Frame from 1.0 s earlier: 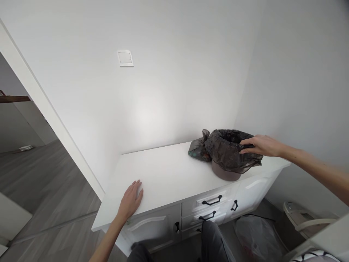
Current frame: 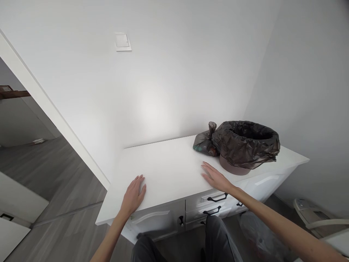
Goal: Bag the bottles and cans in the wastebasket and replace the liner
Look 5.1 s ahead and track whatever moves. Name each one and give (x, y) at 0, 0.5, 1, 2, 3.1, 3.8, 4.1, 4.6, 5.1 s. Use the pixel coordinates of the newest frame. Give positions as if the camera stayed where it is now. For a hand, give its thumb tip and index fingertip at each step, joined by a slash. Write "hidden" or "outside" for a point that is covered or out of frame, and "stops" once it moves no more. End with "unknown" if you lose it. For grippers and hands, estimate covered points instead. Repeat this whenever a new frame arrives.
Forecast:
translucent dark trash bag: (206, 143) (206, 143) (206, 143) (202, 143) (193, 159) (190, 187) (194, 189) (189, 182) (187, 185)
left hand: (145, 186)/(144, 178) (145, 185)/(144, 177) (146, 184)/(145, 176) (146, 184)/(145, 176) (145, 185)/(146, 178) (172, 166)/(174, 168) (180, 174)/(183, 169) (159, 160)/(158, 160) (150, 155)/(148, 155)
right hand: (204, 176)/(201, 167) (203, 169)/(201, 161) (200, 160)/(202, 153) (183, 162)/(187, 156) (188, 163)/(189, 157) (190, 180)/(189, 174) (194, 179)/(193, 172) (206, 176)/(206, 172) (196, 172)/(196, 165)

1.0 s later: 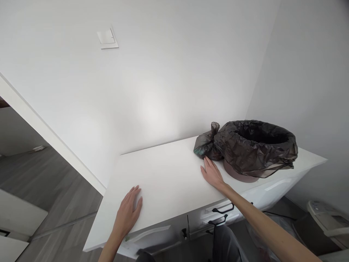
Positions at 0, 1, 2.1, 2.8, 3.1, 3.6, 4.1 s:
translucent dark trash bag: (207, 145) (203, 150) (193, 173) (188, 224) (193, 227) (187, 212) (182, 221)
left hand: (141, 200)/(141, 189) (141, 200)/(141, 190) (141, 201)/(142, 192) (171, 179)/(173, 181) (180, 188)/(183, 181) (155, 172)/(154, 171) (144, 168)/(143, 167)
right hand: (202, 166)/(204, 158) (184, 170)/(188, 162) (188, 172)/(190, 165) (192, 197)/(190, 189) (196, 196)/(195, 187) (210, 189)/(211, 184) (199, 188)/(198, 179)

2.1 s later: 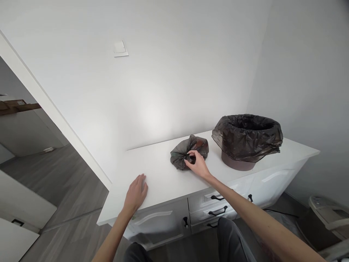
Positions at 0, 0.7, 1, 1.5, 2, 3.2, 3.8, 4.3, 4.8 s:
translucent dark trash bag: (189, 152) (177, 171) (179, 172) (176, 171) (172, 170) (176, 183) (169, 185) (166, 180) (168, 184)
left hand: (145, 184)/(146, 177) (171, 163)/(173, 165) (179, 170)/(182, 165) (158, 157)/(157, 158) (148, 152)/(147, 153) (174, 200)/(180, 197) (158, 194)/(156, 192) (150, 171)/(145, 159) (155, 183)/(151, 170)
right hand: (187, 160)/(189, 154) (189, 176)/(187, 169) (193, 175)/(191, 168) (205, 171)/(206, 168) (194, 166)/(194, 160) (195, 191)/(183, 191) (188, 197)/(179, 175) (186, 195)/(178, 176) (192, 176)/(187, 165)

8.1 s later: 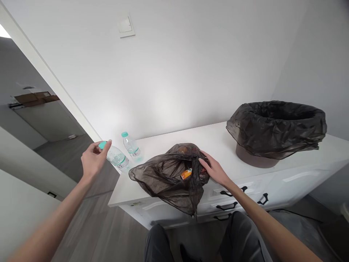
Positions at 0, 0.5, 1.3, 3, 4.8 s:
translucent dark trash bag: (172, 178) (172, 176) (171, 176) (171, 178) (171, 163)
clear bottle with teal cap: (116, 157) (126, 152) stops
orange soda can: (186, 174) (186, 174) (193, 174) (121, 174) (124, 171)
left hand: (111, 142)/(106, 145) (120, 149)/(112, 151) (200, 175)/(193, 170) (127, 167)/(109, 161) (180, 148)/(183, 140)
right hand: (201, 160)/(199, 151) (200, 160)/(199, 151) (202, 159)/(199, 150) (202, 161)/(200, 155) (200, 164)/(195, 162)

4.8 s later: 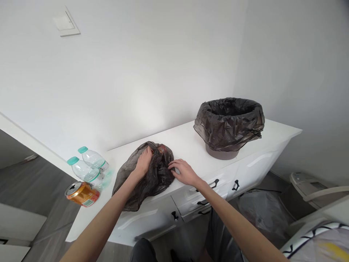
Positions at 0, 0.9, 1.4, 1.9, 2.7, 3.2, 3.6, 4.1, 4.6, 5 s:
translucent dark trash bag: (145, 175) (156, 178) (156, 178) (156, 178) (152, 213) (156, 218) (155, 213) (148, 197) (136, 181) (158, 187)
orange soda can with green lettering: (161, 150) (110, 171) (111, 172) (107, 174) stops
left hand: (152, 157)/(154, 149) (106, 174)/(110, 156) (109, 173)/(119, 160) (115, 172)/(123, 159) (92, 202)/(92, 201) (135, 210)/(139, 191) (127, 202)/(130, 197) (98, 200)/(98, 195) (56, 181)/(54, 177) unknown
right hand: (172, 171)/(167, 170) (183, 164)/(179, 159) (183, 163)/(178, 158) (182, 162)/(179, 157) (202, 240)/(197, 246) (179, 201)/(176, 194) (164, 187)/(164, 179) (165, 157)/(163, 161) (177, 152)/(181, 151) (185, 164)/(190, 163)

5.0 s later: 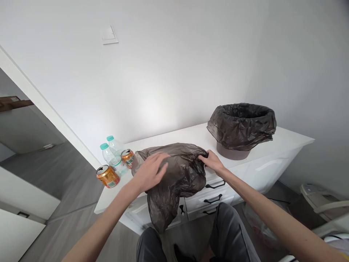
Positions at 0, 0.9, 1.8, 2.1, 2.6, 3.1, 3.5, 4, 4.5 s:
translucent dark trash bag: (172, 176) (178, 177) (177, 167) (175, 165) (176, 184) (166, 180) (164, 177) (168, 170) (167, 171)
right hand: (199, 156)/(203, 156) (212, 182)/(201, 166) (207, 159)/(208, 161) (204, 164)/(206, 163) (199, 194)/(194, 185) (164, 160)/(165, 159) (162, 164)/(172, 155) (174, 167)/(173, 162) (169, 168)/(165, 156)

